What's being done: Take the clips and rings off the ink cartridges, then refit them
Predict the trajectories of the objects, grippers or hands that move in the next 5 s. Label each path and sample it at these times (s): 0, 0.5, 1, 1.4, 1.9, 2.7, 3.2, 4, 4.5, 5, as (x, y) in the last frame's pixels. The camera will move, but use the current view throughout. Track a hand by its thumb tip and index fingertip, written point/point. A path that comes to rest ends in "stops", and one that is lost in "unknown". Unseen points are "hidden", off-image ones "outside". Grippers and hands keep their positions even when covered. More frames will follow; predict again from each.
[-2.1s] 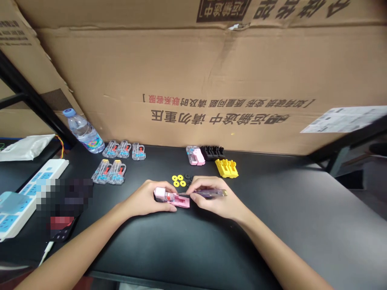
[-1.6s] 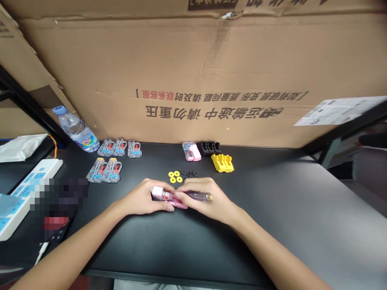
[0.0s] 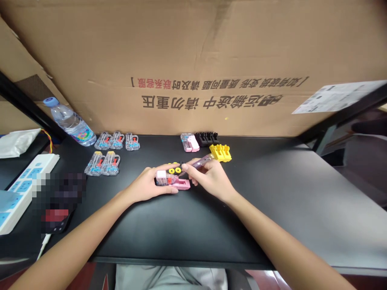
purple pen-shaped screwdriver: (199, 164) (199, 167) (210, 157) (200, 179) (196, 184) (196, 174) (195, 180) (206, 162) (188, 178) (191, 186)
clear ink cartridge with pink cap: (166, 178) (166, 179) (160, 185) (159, 187) (160, 188) (160, 186) (141, 161) (145, 157) (164, 162) (166, 163)
pink cartridge clip: (181, 184) (181, 183) (178, 189) (174, 188) (172, 189) (173, 184) (162, 159) (162, 159) (176, 173) (175, 180)
left hand: (178, 192)/(178, 164) (179, 190)/(179, 177) (172, 196)/(176, 182) (173, 197)/(176, 186) (173, 197)/(175, 187) (174, 194)/(175, 180) (162, 164)/(156, 158) (163, 165)/(152, 155) (171, 175)/(167, 163) (170, 172)/(170, 170)
right hand: (180, 165)/(185, 175) (180, 164)/(187, 179) (192, 152)/(196, 163) (179, 179)/(183, 194) (180, 184)/(179, 195) (175, 171)/(185, 193) (175, 178)/(176, 193) (188, 157)/(188, 169) (176, 177)/(176, 171) (173, 184)/(175, 181)

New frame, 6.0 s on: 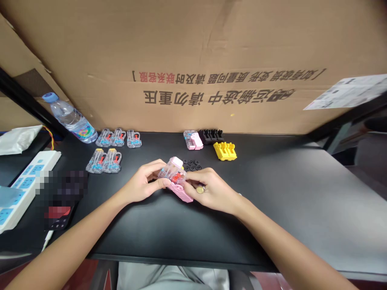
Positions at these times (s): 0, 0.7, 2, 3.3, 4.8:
purple pen-shaped screwdriver: (198, 188) (196, 185) hidden (202, 188) (210, 191)
clear ink cartridge with pink cap: (173, 171) (173, 170) (155, 153) (147, 139) (147, 139)
pink cartridge clip: (180, 192) (182, 188) (198, 144) (212, 152) (212, 152)
clear ink cartridge with pink cap: (189, 139) (189, 139) (189, 139) (175, 177) (162, 186)
pink cartridge clip: (197, 142) (197, 142) hidden (180, 177) (178, 194)
left hand: (173, 181)/(175, 177) (173, 179)/(174, 175) (157, 165)/(155, 164) (171, 177)/(179, 170) (173, 205)/(173, 183)
right hand: (179, 182)/(188, 196) (181, 181)/(190, 194) (198, 147)/(198, 141) (178, 184)/(172, 170) (190, 191)/(184, 194)

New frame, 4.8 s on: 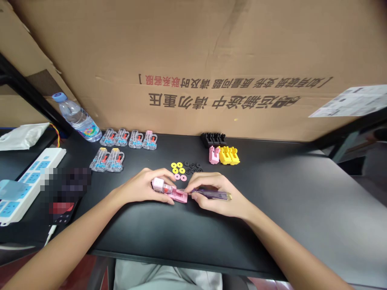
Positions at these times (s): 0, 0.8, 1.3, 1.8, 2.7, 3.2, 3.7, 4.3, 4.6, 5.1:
purple pen-shaped screwdriver: (211, 194) (216, 185) (211, 192) (204, 201) (205, 199) (213, 192) (218, 181) (222, 171) (212, 179) (220, 171)
clear ink cartridge with pink cap: (163, 187) (164, 187) (162, 186) (162, 186) (163, 187) (164, 187) (151, 163) (152, 166) stops
pink cartridge clip: (179, 196) (180, 196) (179, 192) (176, 192) (178, 192) (178, 191) (170, 166) stops
small pink ring: hidden hidden hidden hidden hidden (186, 188) (186, 188) (196, 179) stops
left hand: (174, 206)/(174, 184) (174, 205)/(179, 184) (173, 201)/(177, 188) (174, 202)/(176, 187) (175, 202)/(178, 188) (174, 204)/(176, 186) (168, 171)/(162, 159) (170, 173)/(164, 163) stops
right hand: (191, 193)/(185, 196) (193, 183)/(188, 188) (193, 194)/(185, 199) (188, 201)/(178, 203) (182, 194)/(185, 208) (189, 182)/(189, 201) unknown

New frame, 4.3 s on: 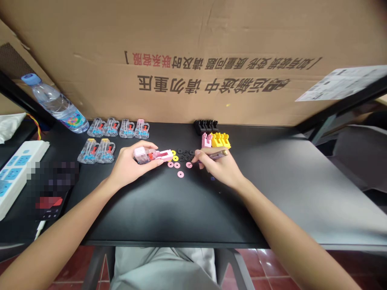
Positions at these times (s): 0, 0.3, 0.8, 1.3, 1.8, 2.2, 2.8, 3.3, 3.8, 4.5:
purple pen-shaped screwdriver: (215, 155) (205, 164) (213, 156) (217, 151) (214, 154) (215, 154) (197, 168) (195, 171) (196, 166) (199, 168)
small pink ring: (181, 174) (181, 174) (181, 174) (181, 174) (181, 174) (181, 174) (184, 165) (184, 165) (185, 163) (187, 162)
right hand: (195, 151)/(193, 165) (189, 161)/(187, 173) (194, 150)/(191, 163) (197, 145)/(196, 160) (196, 148)/(194, 161) (197, 145)/(195, 160) (185, 166)/(183, 164) (187, 165)/(184, 168) (187, 162)/(185, 166) (189, 161)/(192, 171)

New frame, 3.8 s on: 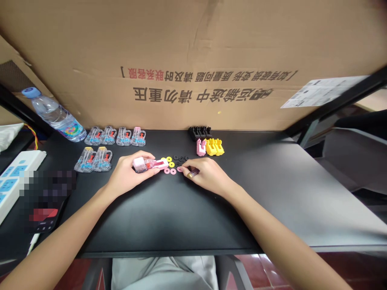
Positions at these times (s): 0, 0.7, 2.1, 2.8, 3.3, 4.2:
purple pen-shaped screwdriver: (192, 172) (194, 174) (192, 182) (207, 151) (251, 138) (236, 137)
clear ink cartridge with pink cap: (144, 164) (143, 164) (164, 168) (145, 157) (142, 163) (133, 162)
pink cartridge clip: (160, 164) (160, 164) (173, 182) (192, 150) stops
left hand: (158, 169)/(154, 161) (159, 169)/(151, 160) (165, 178)/(166, 169) (148, 162)/(147, 146) (147, 164)/(147, 163) (139, 158)/(134, 165)
right hand: (182, 168)/(181, 172) (184, 168)/(187, 177) (176, 174)/(177, 181) (197, 147)/(203, 153) (246, 127)/(233, 137) (228, 138)/(224, 131)

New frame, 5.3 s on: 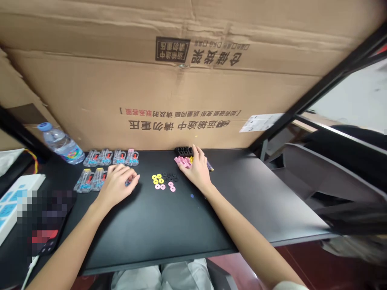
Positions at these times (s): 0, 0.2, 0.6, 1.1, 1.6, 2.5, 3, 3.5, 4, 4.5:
left hand: (137, 175)/(133, 182) (137, 175)/(134, 180) (147, 198)/(152, 197) (140, 199)/(143, 199) (139, 198)/(142, 196) (136, 204)/(135, 190) (137, 206)/(134, 190) (74, 191)/(89, 176) (142, 217)/(142, 196) (153, 190)/(154, 173)
right hand: (179, 163)/(193, 145) (180, 161)/(194, 144) (183, 189)/(176, 183) (178, 192)/(176, 195) (183, 186)/(176, 181) (183, 190)/(180, 179) (183, 190)/(179, 180) (222, 170)/(203, 162) (174, 200)/(168, 186) (168, 193)/(157, 184)

